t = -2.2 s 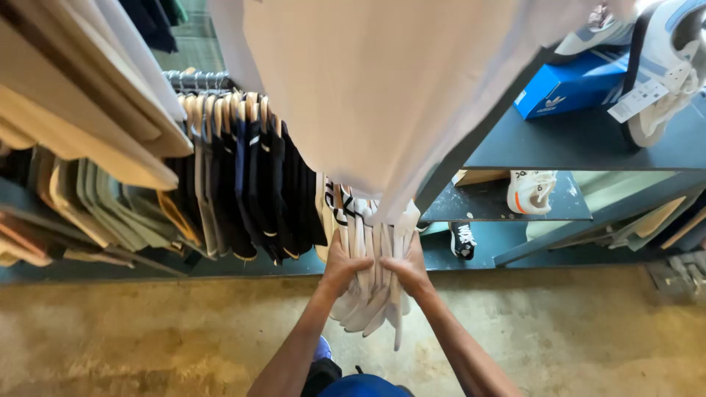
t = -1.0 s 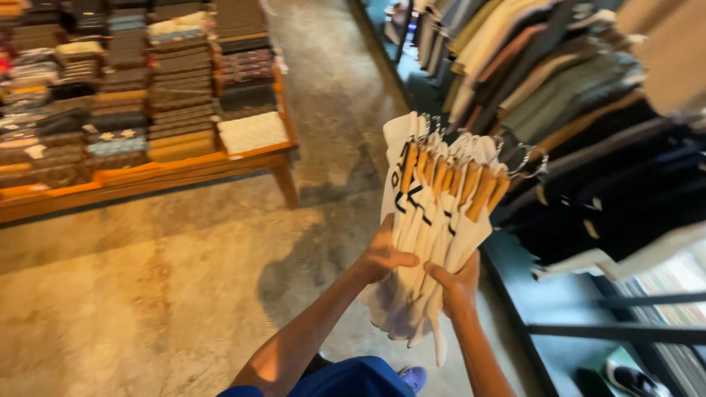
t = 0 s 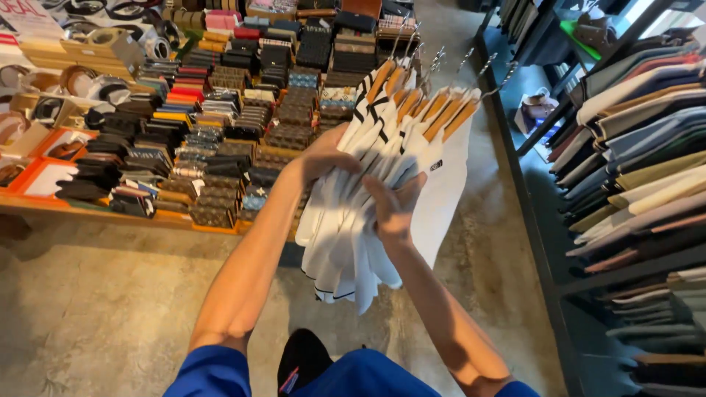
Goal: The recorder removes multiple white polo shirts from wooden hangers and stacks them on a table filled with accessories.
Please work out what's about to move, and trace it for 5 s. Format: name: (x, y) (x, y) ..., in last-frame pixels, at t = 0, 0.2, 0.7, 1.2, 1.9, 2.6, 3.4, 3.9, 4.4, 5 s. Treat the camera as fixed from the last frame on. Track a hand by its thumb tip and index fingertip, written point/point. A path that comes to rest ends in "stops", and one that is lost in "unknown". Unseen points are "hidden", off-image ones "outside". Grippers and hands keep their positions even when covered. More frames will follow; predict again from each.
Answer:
bunch of white polo shirts on hangers: (381, 187) (313, 28) (329, 74) (342, 81) (635, 144) stops
white polo shirt with gold logo: outside outside outside outside outside outside outside outside outside (639, 384)
left hand: (368, 176)/(371, 139) (339, 139)/(349, 113) (320, 139)/(328, 133) (324, 122)/(326, 110) (455, 180)/(473, 170) (615, 297)/(651, 301) outside outside outside outside
right hand: (363, 182)/(398, 171) (339, 140)/(367, 139) (322, 137)/(357, 140) (345, 145)/(355, 140) (462, 183)/(485, 173) (620, 304)/(649, 302) outside outside outside outside

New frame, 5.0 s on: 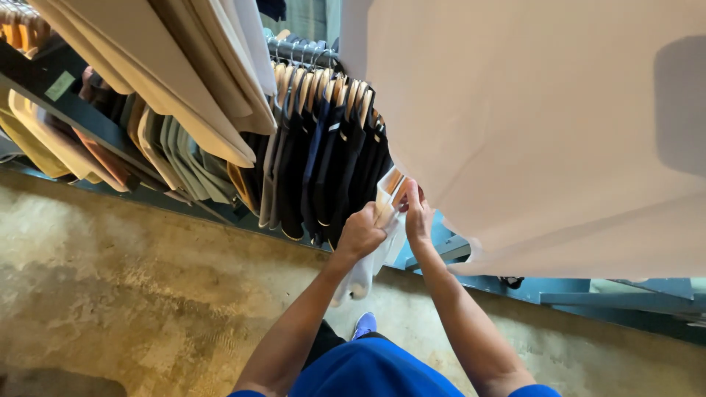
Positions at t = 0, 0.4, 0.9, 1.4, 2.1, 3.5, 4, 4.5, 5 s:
white polo shirt with gold logo: (373, 248) (367, 256) (338, 290) outside outside outside outside outside outside
wooden hanger: (397, 190) (386, 207) (331, 282) (229, 374) outside outside outside outside outside
left hand: (382, 233)/(381, 214) (363, 263)/(362, 244) (306, 333)/(304, 306) outside outside outside outside outside outside
right hand: (410, 179)/(406, 182) (378, 206)/(398, 203) (322, 248)/(325, 249) (180, 372)/(178, 372) outside outside outside outside outside

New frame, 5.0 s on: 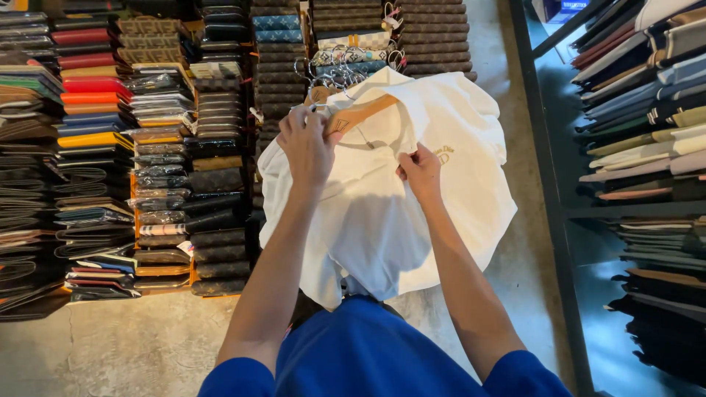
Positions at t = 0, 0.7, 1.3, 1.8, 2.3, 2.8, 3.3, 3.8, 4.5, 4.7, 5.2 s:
white polo shirt with gold logo: (386, 198) (396, 200) (395, 198) (387, 206) (388, 225) (391, 210) (391, 210) (391, 210) (391, 210) (391, 210) (409, 204)
wooden hanger: (347, 117) (361, 133) (362, 130) (350, 156) (345, 163) (348, 71) (165, 133) (48, 207) (55, 203) stops
left hand: (345, 134)/(325, 123) (398, 173)/(391, 172) (360, 147)/(342, 115) (334, 176)/(340, 160) (335, 186)/(327, 176) (369, 87)/(354, 97) (185, 144)/(189, 148) (83, 209)/(88, 207) (254, 143)/(251, 131) (335, 146)/(329, 138) (406, 141)/(400, 131)
right hand: (402, 155)/(402, 160) (405, 165)/(413, 173) (387, 155)/(411, 132) (446, 126)/(447, 115) (453, 158)/(444, 135) (392, 135)/(396, 109) (200, 153)/(201, 136) (86, 218)/(77, 208) (250, 149)/(236, 133) (340, 153)/(331, 126) (408, 149)/(412, 142)

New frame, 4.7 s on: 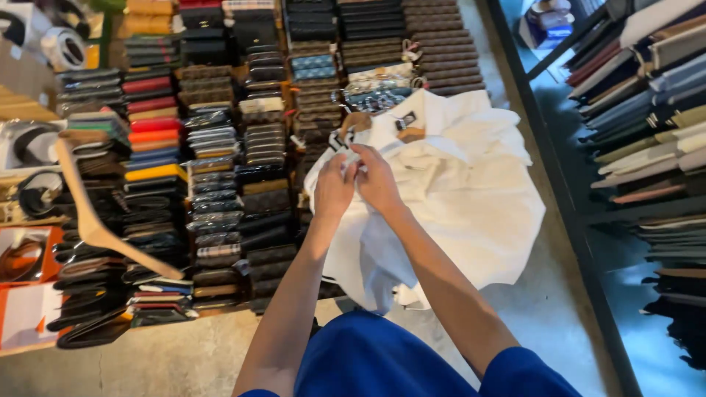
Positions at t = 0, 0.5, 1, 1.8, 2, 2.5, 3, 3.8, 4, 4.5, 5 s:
white polo shirt with gold logo: (430, 215) (431, 213) (470, 204) (408, 247) (400, 263) (437, 252) stops
white polo shirt with black neck label: (432, 119) (432, 119) (432, 119) (432, 119) (399, 196) (423, 199) stops
left hand: (353, 166)/(345, 159) (421, 154)/(414, 146) (504, 132)/(491, 120) (395, 239)/(410, 227) (393, 273)/(401, 252) (408, 171)/(408, 170) (417, 180)/(415, 172) (419, 180)/(417, 181) (422, 175)/(417, 177) (417, 175)/(417, 176) (420, 188)/(417, 192)
right hand: (359, 171)/(349, 147) (419, 164)/(422, 157) (481, 181)/(545, 142) (418, 178)/(408, 157) (425, 192)/(416, 173) (416, 184)/(417, 181) (420, 176)/(418, 174) (423, 180)/(421, 181) (428, 178)/(426, 179) (428, 180)/(427, 182) (443, 176)/(440, 179)

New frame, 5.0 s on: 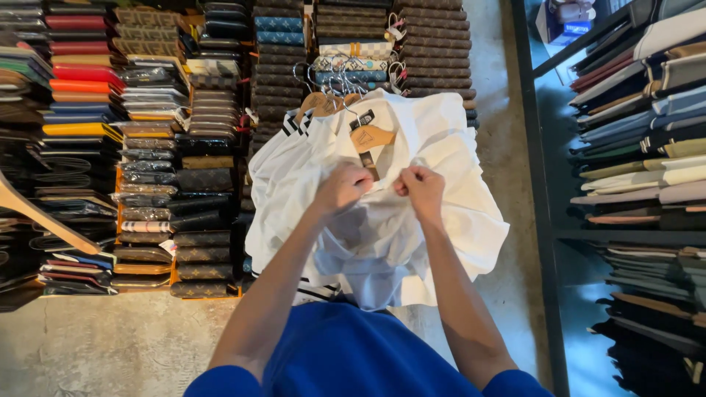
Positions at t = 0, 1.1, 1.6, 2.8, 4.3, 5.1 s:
white polo shirt with black neck label: (381, 196) (383, 191) (390, 189) (411, 189) (390, 195) (390, 195)
wooden hanger: (371, 138) (384, 144) (370, 146) (403, 154) (423, 72) (60, 182)
left hand: (373, 182)/(369, 185) (376, 147)/(380, 128) (350, 159)/(360, 136) (411, 163)/(412, 149) (373, 135)/(359, 100) (102, 217)/(92, 206)
right hand: (404, 172)/(402, 174) (387, 156)/(387, 133) (421, 152)/(419, 126) (446, 163)/(447, 146) (448, 72)/(446, 66) (130, 200)/(131, 176)

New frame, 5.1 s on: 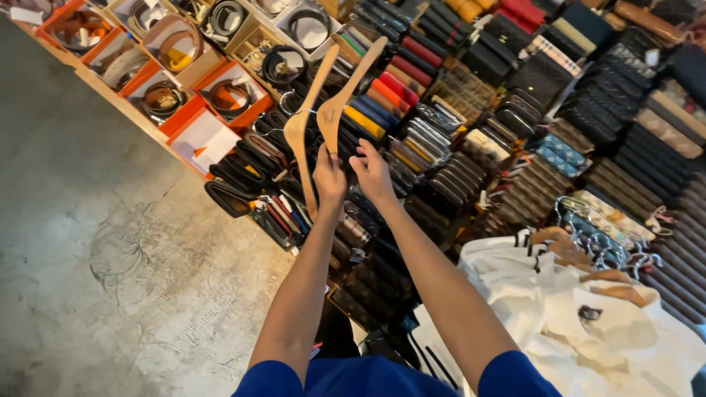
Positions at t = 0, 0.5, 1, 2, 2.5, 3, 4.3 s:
wooden hanger: (620, 293) (620, 293) (620, 293) (620, 293) (620, 293) (620, 293) (601, 312)
white polo shirt with black logo: hidden hidden hidden (570, 301) (560, 308) (553, 312) (573, 338)
left hand: (331, 156)/(329, 142) (413, 166)/(409, 151) (538, 246)/(546, 230) (548, 293)/(554, 287) (561, 298)/(562, 296) (569, 298)/(565, 299) (562, 301)/(566, 292)
right hand: (352, 157)/(361, 140) (401, 160)/(405, 141) (534, 237)/(555, 219) (561, 315)/(558, 306) (569, 292)/(560, 302) (569, 310)/(562, 317) (647, 339)/(662, 328)

